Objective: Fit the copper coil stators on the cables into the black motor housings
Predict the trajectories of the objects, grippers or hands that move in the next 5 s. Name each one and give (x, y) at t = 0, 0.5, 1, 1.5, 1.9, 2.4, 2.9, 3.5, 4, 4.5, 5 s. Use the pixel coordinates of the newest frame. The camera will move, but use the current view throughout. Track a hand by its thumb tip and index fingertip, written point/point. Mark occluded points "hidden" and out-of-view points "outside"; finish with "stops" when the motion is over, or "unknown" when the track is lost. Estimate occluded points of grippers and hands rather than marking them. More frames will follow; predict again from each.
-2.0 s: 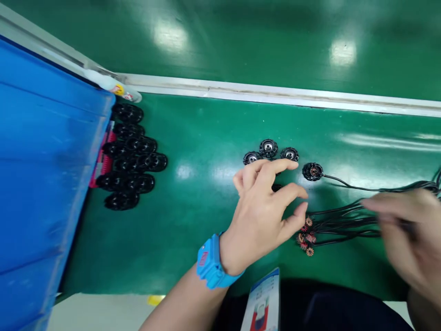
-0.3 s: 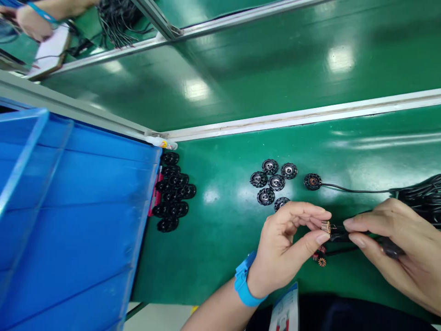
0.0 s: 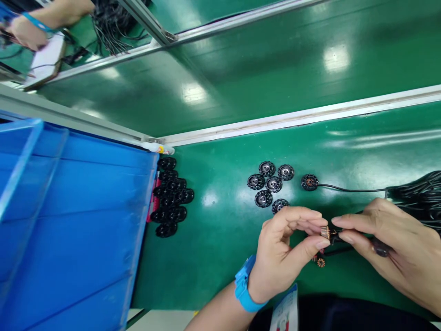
copper coil stator on black cable: (325, 234) (329, 242) (330, 243) (333, 247) (336, 250) (333, 250) (334, 250) (336, 249) (337, 256) (333, 248) (331, 244)
dark-handled screwdriver: (380, 246) (382, 249) (382, 250) (381, 248) (382, 249) (383, 256) (382, 256) (384, 258) (381, 253) (382, 255) (372, 246)
left hand: (331, 246)/(322, 221) (338, 256)/(331, 236) (336, 256)/(331, 239) (328, 254)/(348, 251) (331, 261)/(337, 259) (335, 266)/(336, 262) (336, 265)/(339, 258) (342, 261)/(340, 252) (341, 266)/(342, 261) (340, 266)/(334, 258) (337, 260)/(325, 248)
right hand: (347, 232)/(336, 226) (346, 242)/(339, 242) (343, 242)/(338, 243) (342, 255)/(342, 253) (346, 251)/(339, 250) (345, 250)/(341, 252) (344, 252)/(338, 251) (346, 247)/(340, 248) (345, 248)/(343, 255) (344, 252)/(341, 251) (334, 255)/(336, 226)

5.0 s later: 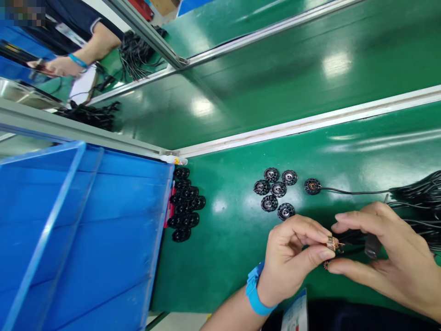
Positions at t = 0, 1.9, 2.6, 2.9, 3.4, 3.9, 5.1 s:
copper coil stator on black cable: (333, 244) (417, 210) (338, 232) (320, 224) hidden hidden (322, 225)
round black motor housing: (286, 211) (286, 211) (286, 213) (315, 222) (320, 224) stops
dark-handled screwdriver: (372, 245) (438, 199) (384, 246) (377, 200) (372, 198) (369, 200) hidden
left hand: (339, 258)/(328, 247) (282, 222)/(283, 218) (282, 226)/(285, 206) (313, 231)/(319, 215) (313, 220)/(323, 207) (312, 218)/(321, 206) (319, 233)/(318, 217)
right hand: (337, 254)/(337, 226) (418, 208)/(411, 215) (351, 234)/(342, 232) (335, 228)/(325, 224) (339, 231)/(326, 224) (334, 229)/(328, 226) unknown

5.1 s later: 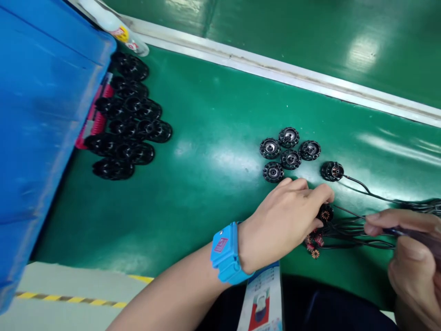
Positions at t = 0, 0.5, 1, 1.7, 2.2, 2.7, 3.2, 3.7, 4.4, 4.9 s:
copper coil stator on black cable: (326, 216) (325, 214) hidden hidden hidden (328, 176) stops
red coil stator on black cable: hidden hidden hidden hidden hidden (317, 229) (336, 227) (360, 229) (362, 235) (363, 233)
round black motor housing: (325, 214) (326, 213) (326, 213) (326, 213) (326, 214) (326, 175) stops
dark-handled screwdriver: hidden hidden hidden (382, 234) (381, 238) (379, 241) (379, 243) (406, 244) (409, 263) (422, 269)
left hand: (315, 221)/(326, 206) (315, 220)/(326, 207) (323, 219)/(326, 226) (313, 212)/(326, 208) (313, 218)/(324, 211) (312, 200)/(322, 203) (352, 273)/(333, 225) (365, 247)/(344, 228) (367, 251)/(345, 235) (367, 244)/(346, 230)

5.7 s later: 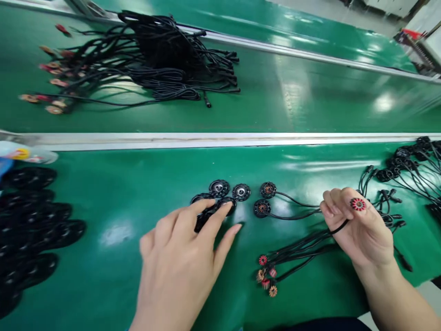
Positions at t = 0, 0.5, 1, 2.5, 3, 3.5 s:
red coil stator on black cable: (358, 204) (329, 241) (271, 246) hidden (270, 245) hidden
round black motor housing: (227, 205) hidden hidden (277, 244) stops
dark-handled screwdriver: (343, 242) (356, 235) (325, 216) hidden (315, 245) (312, 250)
left hand: (229, 222)/(230, 205) (247, 239)/(251, 235) (254, 257)/(272, 228) (276, 257)/(277, 252) (271, 256)/(269, 247) (271, 259)/(266, 246)
right hand: (354, 204)/(350, 218) (326, 237)/(326, 237) (283, 245)/(279, 244) unknown

